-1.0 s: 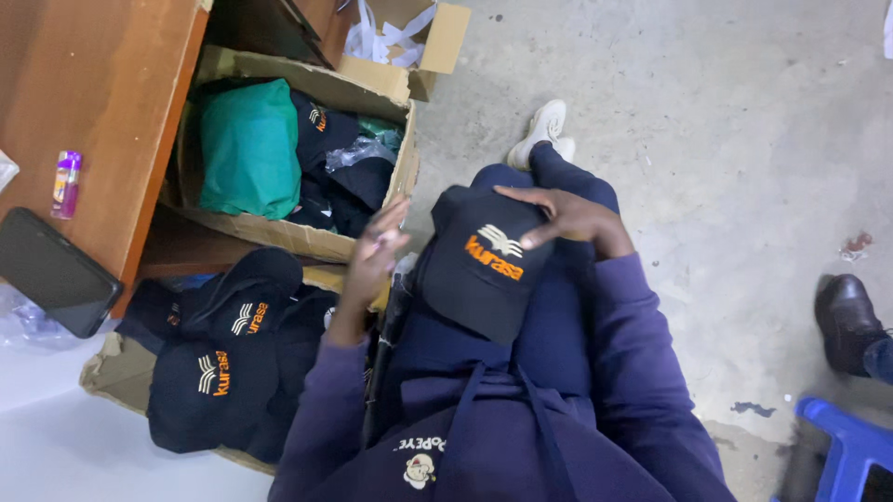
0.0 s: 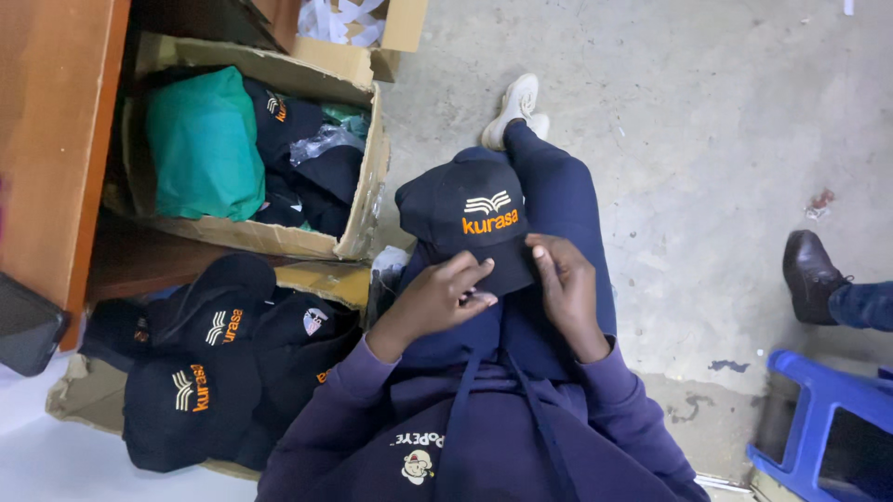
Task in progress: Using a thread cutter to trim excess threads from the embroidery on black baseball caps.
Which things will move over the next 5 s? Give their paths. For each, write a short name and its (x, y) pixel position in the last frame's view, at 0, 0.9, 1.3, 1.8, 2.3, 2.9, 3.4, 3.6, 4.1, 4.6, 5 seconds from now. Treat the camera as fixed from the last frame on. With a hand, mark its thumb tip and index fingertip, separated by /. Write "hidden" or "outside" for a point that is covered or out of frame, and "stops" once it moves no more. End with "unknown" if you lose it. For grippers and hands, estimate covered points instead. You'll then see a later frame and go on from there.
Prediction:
black cap with orange kurasa logo: (477, 220) (491, 221) (507, 225) (500, 233) (501, 234) (501, 232) (501, 231) (501, 231) (498, 233) stops
small pink thread cutter: (474, 296) (503, 326) (481, 285) (456, 237) (450, 234) (449, 232) (448, 232) (450, 231) stops
left hand: (494, 310)/(498, 273) (509, 308)/(511, 282) (500, 272)/(493, 236) (465, 255)/(467, 218) (463, 254)/(466, 232) (455, 246)/(468, 231) (457, 246)/(463, 228) (458, 246)/(465, 229) (461, 250)/(465, 229) (461, 250)/(471, 231) (461, 250)/(472, 237)
right hand: (539, 254)/(527, 251) (582, 268)/(523, 246) (595, 263)/(532, 232) (576, 282)/(525, 255) (577, 286)/(530, 265) (576, 287)/(530, 261) (577, 283)/(525, 270) (575, 281)/(525, 269) (566, 283)/(518, 271) (559, 298)/(511, 276) (558, 297)/(507, 272)

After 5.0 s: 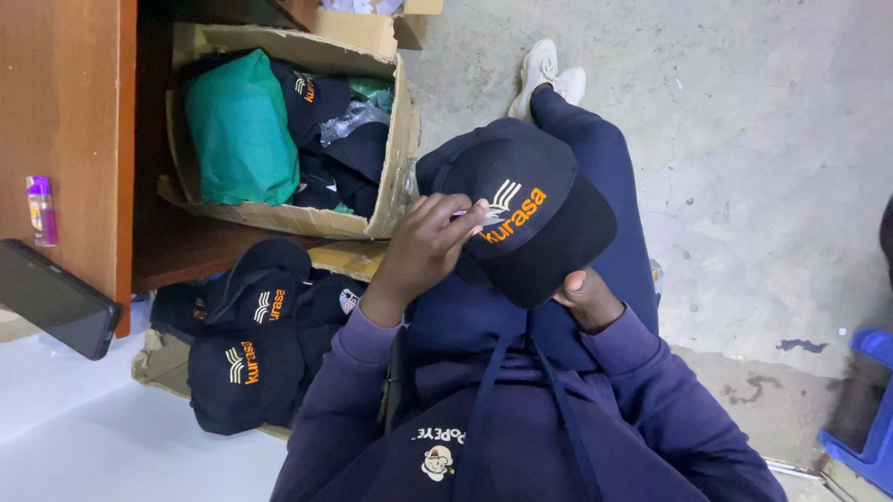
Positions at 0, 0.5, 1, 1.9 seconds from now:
left hand: (477, 234)/(487, 220) (472, 229)/(483, 220) (473, 226)/(489, 210) (485, 251)/(489, 236)
right hand: (588, 280)/(533, 253) (581, 289)/(529, 261) (577, 281)/(532, 248) (588, 262)/(533, 228)

